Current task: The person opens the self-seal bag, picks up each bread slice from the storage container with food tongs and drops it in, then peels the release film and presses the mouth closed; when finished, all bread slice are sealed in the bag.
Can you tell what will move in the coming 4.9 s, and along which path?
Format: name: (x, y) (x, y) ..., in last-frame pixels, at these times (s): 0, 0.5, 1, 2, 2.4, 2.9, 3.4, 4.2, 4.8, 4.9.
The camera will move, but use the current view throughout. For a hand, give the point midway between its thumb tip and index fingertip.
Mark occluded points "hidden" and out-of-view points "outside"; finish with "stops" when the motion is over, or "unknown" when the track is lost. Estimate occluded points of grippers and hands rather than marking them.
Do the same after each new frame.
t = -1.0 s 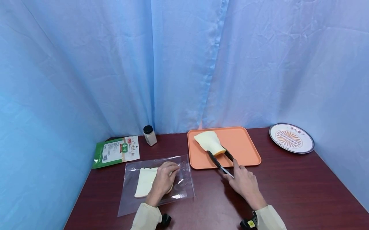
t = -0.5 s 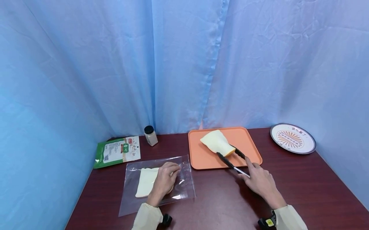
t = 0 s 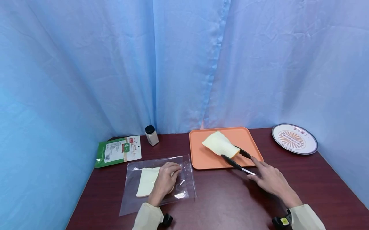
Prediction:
black and steel food tongs: (255, 170) (255, 172) (248, 177) (241, 180) (236, 179) (228, 178) (220, 177) (206, 177) (197, 177) (196, 177)
bread slice: (220, 144) (217, 153) (208, 164) (200, 173) (196, 175) (190, 175) (182, 176) (169, 176) (160, 177) (159, 177)
right hand: (251, 165) (252, 169) (246, 174) (239, 178) (234, 178) (227, 176) (219, 175) (205, 175) (196, 175) (195, 174)

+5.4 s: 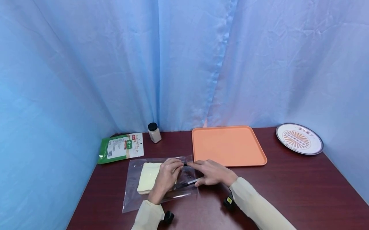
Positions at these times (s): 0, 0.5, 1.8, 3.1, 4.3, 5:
black and steel food tongs: (195, 176) (194, 176) (216, 174) (277, 176) (306, 184) (299, 183)
right hand: (193, 173) (192, 173) (215, 171) (276, 172) (307, 184) (296, 185)

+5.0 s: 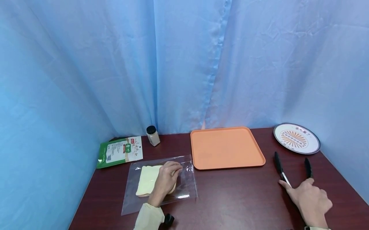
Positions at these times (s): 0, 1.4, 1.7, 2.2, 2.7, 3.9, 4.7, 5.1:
left hand: (185, 167) (186, 156) (186, 149) (189, 149) (191, 155) stops
right hand: (294, 184) (233, 144) (212, 144) (197, 148) (192, 152) (193, 153) (200, 154) (205, 155)

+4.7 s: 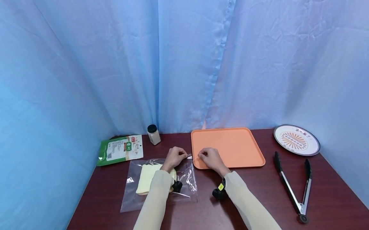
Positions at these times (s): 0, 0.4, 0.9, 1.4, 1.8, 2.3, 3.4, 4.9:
thin release film strip: (195, 172) (196, 173) (199, 172) (205, 176) (210, 177) (219, 176) (234, 182) (236, 182)
left hand: (190, 155) (190, 155) (190, 155) (190, 155) (190, 155) (190, 155) (190, 155) (172, 153)
right hand: (201, 154) (205, 155) (213, 156) (221, 156) (229, 157) (243, 159) (258, 171) (194, 195)

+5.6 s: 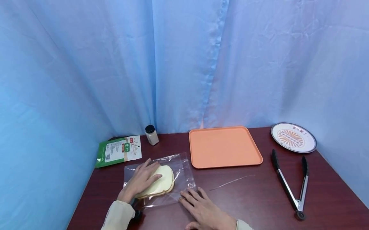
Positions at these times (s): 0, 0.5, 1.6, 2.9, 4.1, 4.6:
bread slice: (155, 180) (154, 190) (157, 198) (157, 198) (157, 176) (163, 176)
clear self-seal bag: (159, 183) (156, 191) (160, 195) (159, 194) (156, 171) (162, 172)
left hand: (164, 168) (155, 179) (153, 199) (146, 172) (129, 165) (134, 165)
right hand: (185, 211) (186, 197) (185, 179) (180, 170) (178, 158) (184, 154)

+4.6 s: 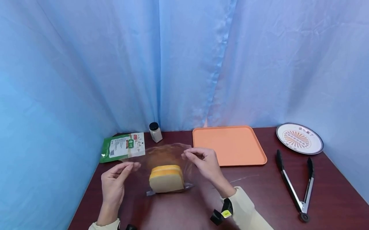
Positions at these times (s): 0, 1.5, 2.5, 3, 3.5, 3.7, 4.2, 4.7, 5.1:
bread slice: (166, 174) (159, 217) (161, 207) stops
bread slice: (167, 182) (157, 223) (163, 210) stops
clear self-seal bag: (165, 169) (157, 203) (163, 195) (164, 196) stops
left hand: (138, 162) (131, 197) (150, 171) (152, 163) (152, 162) (151, 162) (151, 163) (150, 163) (149, 165)
right hand: (187, 152) (184, 191) (190, 167) (188, 163) stops

